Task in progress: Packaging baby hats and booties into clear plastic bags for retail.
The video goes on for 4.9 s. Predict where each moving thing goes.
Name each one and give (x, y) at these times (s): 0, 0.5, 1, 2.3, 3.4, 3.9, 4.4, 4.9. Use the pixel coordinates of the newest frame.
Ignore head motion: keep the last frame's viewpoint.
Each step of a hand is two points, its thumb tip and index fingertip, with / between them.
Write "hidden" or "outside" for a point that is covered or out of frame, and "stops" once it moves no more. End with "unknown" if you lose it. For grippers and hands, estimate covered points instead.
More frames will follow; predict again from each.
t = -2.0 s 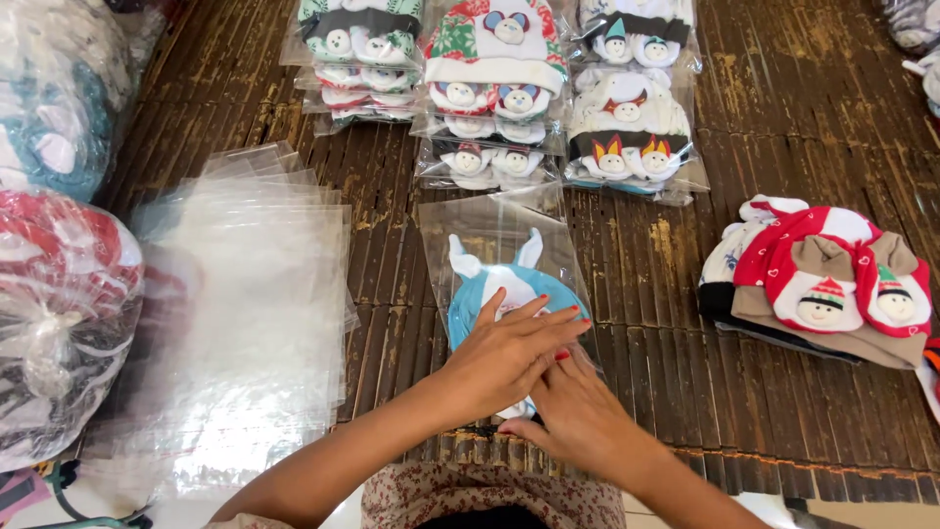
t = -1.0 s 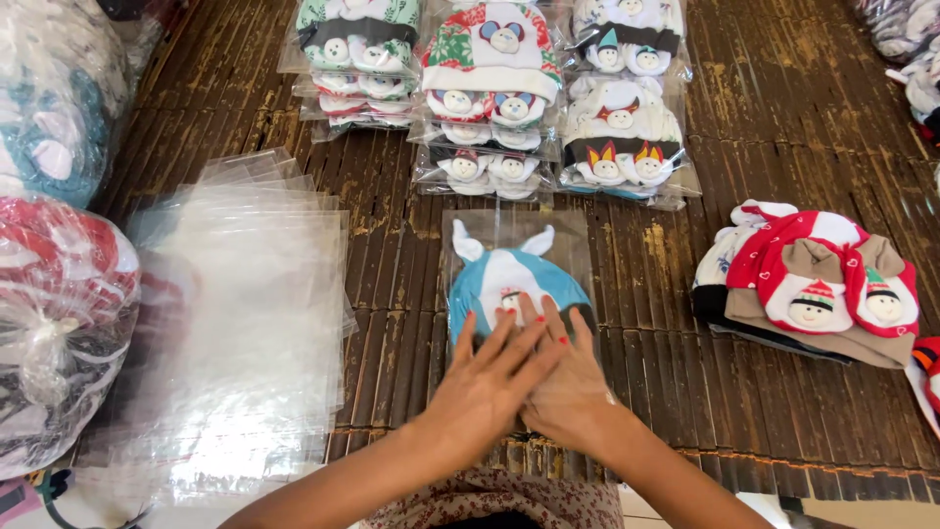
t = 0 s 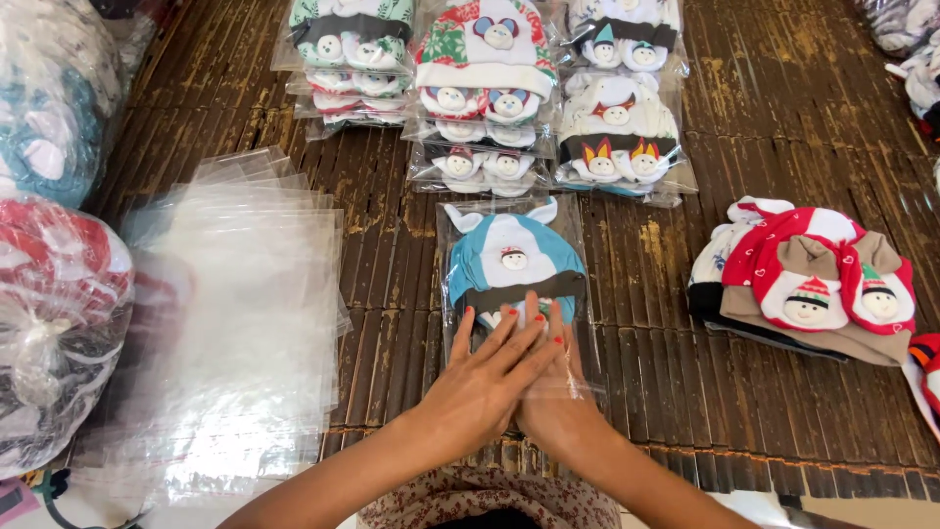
blue and white baby hat with booties: (514, 272) (515, 271) (517, 266) (515, 266) (511, 264) (509, 251) stops
clear plastic bag: (515, 294) (519, 295) (520, 288) (519, 285) (516, 284) (511, 254) stops
left hand: (516, 400)/(553, 344) (469, 326)/(479, 320) (467, 282)/(478, 251) (479, 283)/(489, 247) (444, 328)/(439, 330) (438, 306)/(435, 303) (430, 319)/(436, 310) (456, 277)/(444, 252)
right hand: (502, 387)/(507, 324) (637, 340)/(625, 345) (497, 430)/(499, 366) (468, 371)/(475, 313) (596, 315)/(592, 322) (614, 294)/(606, 298) (596, 314)/(592, 303) (567, 291)/(579, 254)

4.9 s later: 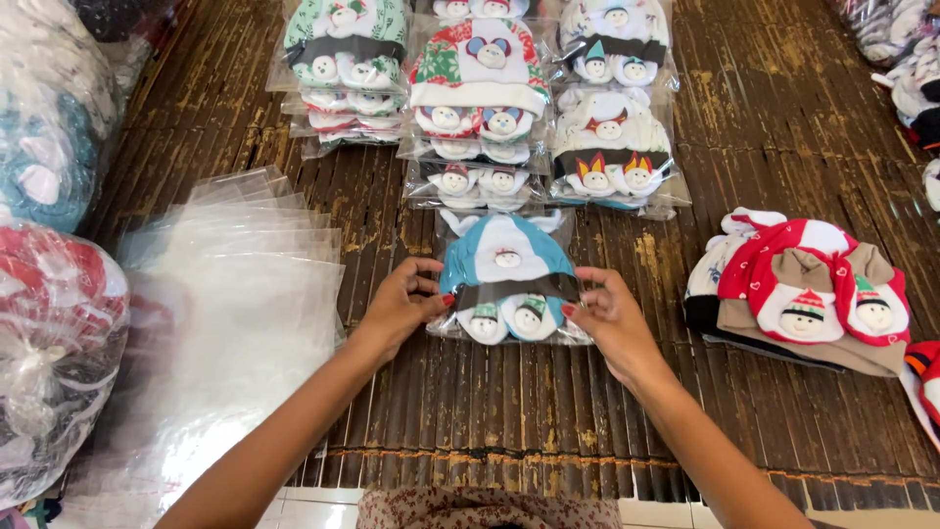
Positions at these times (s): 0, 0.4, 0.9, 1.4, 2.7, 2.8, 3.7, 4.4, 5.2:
blue and white baby hat with booties: (507, 273) (636, 197) (642, 109) (632, 108) (601, 85) (602, 88) (617, 75) stops
clear plastic bag: (507, 276) (637, 197) (641, 112) (632, 111) (602, 87) (603, 89) (618, 77) stops
stack of bagged hat sets with red-green hat on top: (477, 112) (477, 112) (477, 112) (477, 112) (470, 88) (472, 90) (488, 71) stops
red and white baby hat: (805, 282) (805, 282) (805, 282) (805, 282) (805, 282) (805, 282) (810, 281) (825, 274) (512, 312)
red bootie with red-capped snowman: (801, 298) (801, 298) (801, 298) (801, 298) (801, 298) (801, 298) (791, 302) (631, 321) (508, 336)
red bootie with green-capped snowman: (871, 295) (871, 295) (871, 295) (871, 295) (871, 295) (871, 295) (875, 293) (691, 296) (547, 299)
left hand: (454, 296)/(441, 270) (552, 232)/(565, 201) (595, 139)/(608, 113) (510, 234)/(480, 223) (469, 108)/(463, 149) (468, 120)/(454, 165) (457, 238)/(456, 231) (484, 277)/(493, 269) (491, 281)/(463, 251)
right hand: (566, 310)/(577, 272) (697, 260)/(705, 215) (684, 160)/(678, 133) (621, 201)/(631, 136) (582, 186)/(571, 115) (582, 189)/(573, 116) (750, 366)/(770, 284) (853, 283)/(837, 264) (582, 271)/(575, 260)

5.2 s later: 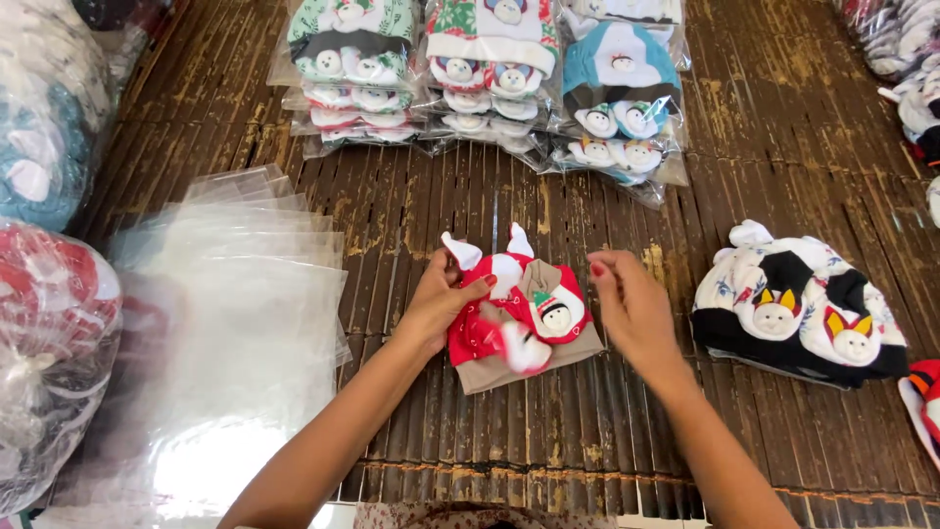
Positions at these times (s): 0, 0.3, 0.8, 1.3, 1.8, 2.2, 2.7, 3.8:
red and white baby hat: (517, 316) (512, 316) (527, 302) (544, 300) (547, 303) (556, 312) (560, 295) (556, 295)
red bootie with red-capped snowman: (513, 339) (506, 353) (522, 338) (529, 335) (529, 335) (521, 349) (533, 331) (619, 268)
red bootie with green-capped snowman: (554, 303) (548, 308) (565, 295) (630, 280) (656, 279) stops
left hand: (494, 283)/(465, 251) (489, 290)/(477, 245) (491, 279)/(480, 222) (484, 274)/(476, 219) (497, 284)/(489, 234) (501, 280)/(500, 248) (502, 280)/(520, 273) (534, 348)/(531, 334)
right hand: (589, 274)/(581, 263) (551, 299)/(564, 291) (571, 286)/(593, 285) (644, 275)/(653, 237) (568, 269)/(567, 270) (572, 282)/(570, 247) (602, 261)/(584, 250) (662, 262)/(645, 256)

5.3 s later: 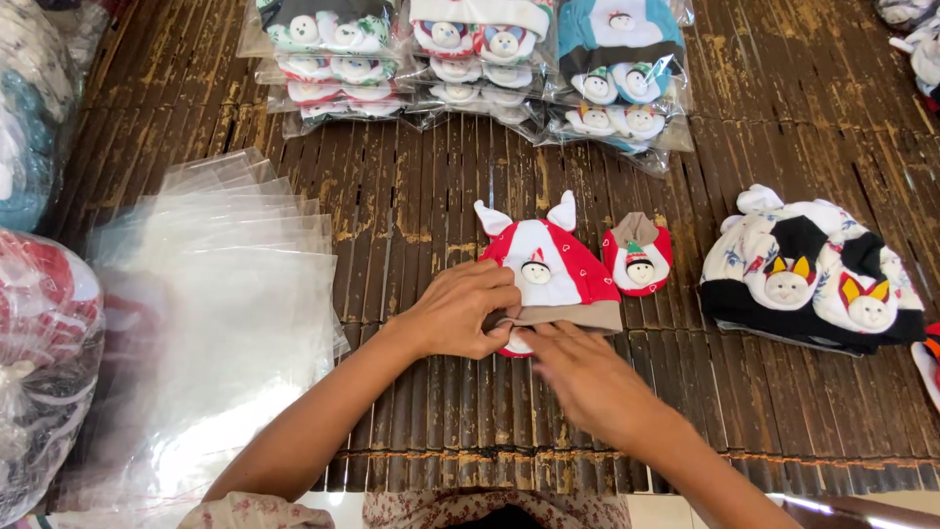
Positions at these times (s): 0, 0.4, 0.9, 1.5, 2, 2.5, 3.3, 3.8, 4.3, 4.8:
red bootie with green-capped snowman: (637, 256) (637, 256) (637, 256) (637, 256) (637, 256) (637, 256) (637, 256) (647, 250) (575, 325) (580, 338)
left hand: (497, 323)/(502, 316) (489, 330)/(500, 316) (487, 323)/(501, 320) (491, 329)/(500, 326) (491, 342)/(497, 325) (481, 342)/(501, 328) (492, 279)/(516, 261) (554, 318)/(566, 304) (570, 286)/(574, 279) (562, 319)/(575, 301)
right hand: (540, 372)/(527, 334) (521, 364)/(518, 331) (529, 380)/(527, 371) (530, 389)/(525, 375) (533, 348)/(540, 337) (532, 335)/(531, 328) (584, 307)/(569, 296) (658, 263)/(645, 245) (563, 350)/(550, 314) (610, 357)/(588, 325)

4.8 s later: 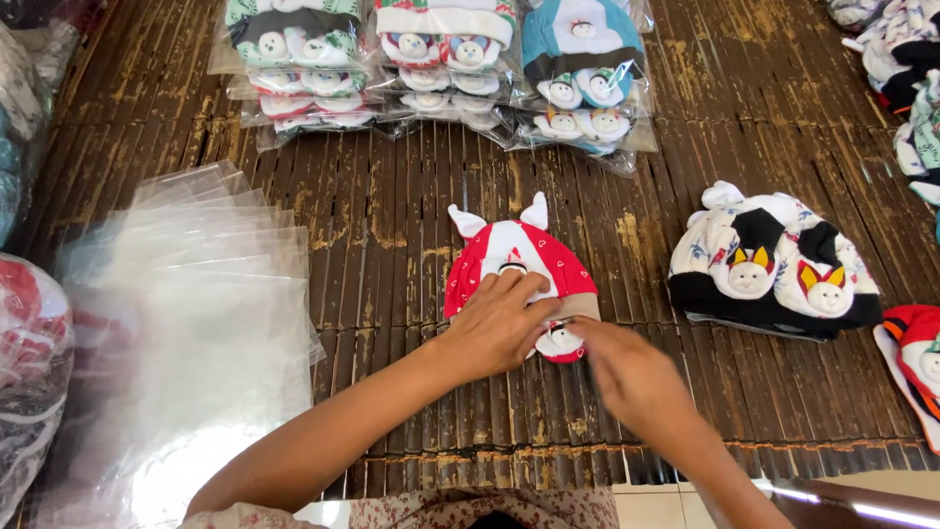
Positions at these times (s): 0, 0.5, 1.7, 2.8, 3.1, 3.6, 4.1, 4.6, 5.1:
red bootie with green-capped snowman: (560, 339) (559, 340) hidden (554, 339) (555, 340) (555, 339) (548, 343) (540, 347) (542, 350)
left hand: (544, 322)/(555, 302) (535, 334)/(557, 302) (473, 349)/(480, 318) (483, 333)/(491, 315) (497, 333)/(498, 321) (488, 318)/(501, 301) (483, 328)/(492, 320) (432, 324)/(441, 310) (235, 375)/(236, 368)
right hand: (591, 356)/(569, 326) (563, 353)/(573, 327) (514, 342)/(521, 335) (575, 311)/(558, 300) (559, 325)/(558, 314) (561, 305)/(557, 300) (522, 333)/(510, 295) (533, 320)/(524, 293) (543, 324)/(535, 309)

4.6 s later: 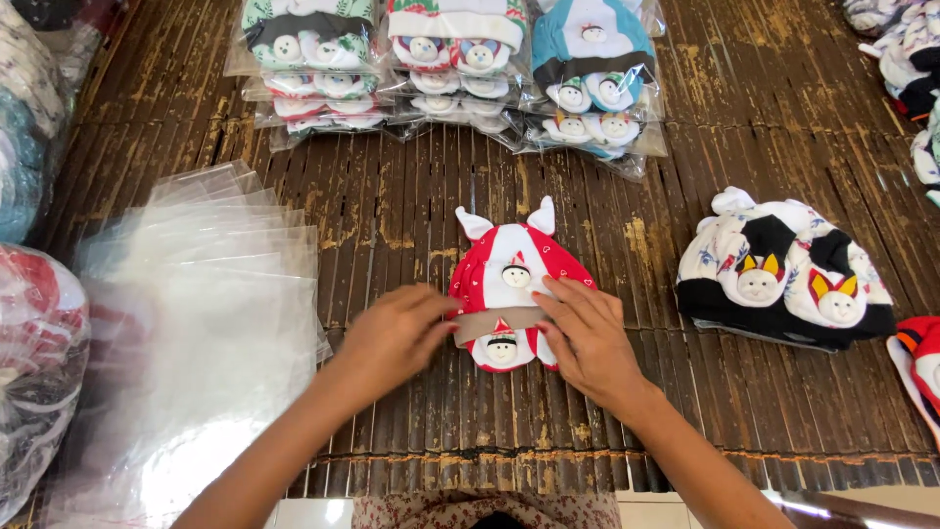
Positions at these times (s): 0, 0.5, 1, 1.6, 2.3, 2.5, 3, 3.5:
red and white baby hat: (519, 279) (513, 286) (518, 281) (518, 281) (516, 279) (517, 280) (583, 348) (595, 349)
red bootie with red-capped snowman: (501, 348) (501, 348) (501, 348) (501, 348) (499, 349) (501, 351) (585, 432) (611, 426)
red bootie with green-capped snowman: (548, 351) (549, 354) (566, 343) (566, 343) (559, 347) (559, 347) (649, 408) hidden
clear plastic bag: (198, 375) (199, 381) (367, 310) (483, 247) (481, 241) (484, 242) (496, 236) (509, 250)
left hand: (440, 326)/(450, 312) (246, 369)/(248, 363) (427, 292)/(420, 293) (465, 290)/(477, 277) (501, 299)/(493, 293) (498, 289)/(486, 289) (509, 263)/(514, 270) (565, 330)/(558, 291)
right hand: (542, 324)/(532, 296) (551, 329)/(543, 313) (479, 401)/(478, 308) (563, 240)/(540, 249) (525, 295)/(554, 275) (518, 299)/(533, 290) (605, 348)/(606, 314) (588, 377)/(606, 327)

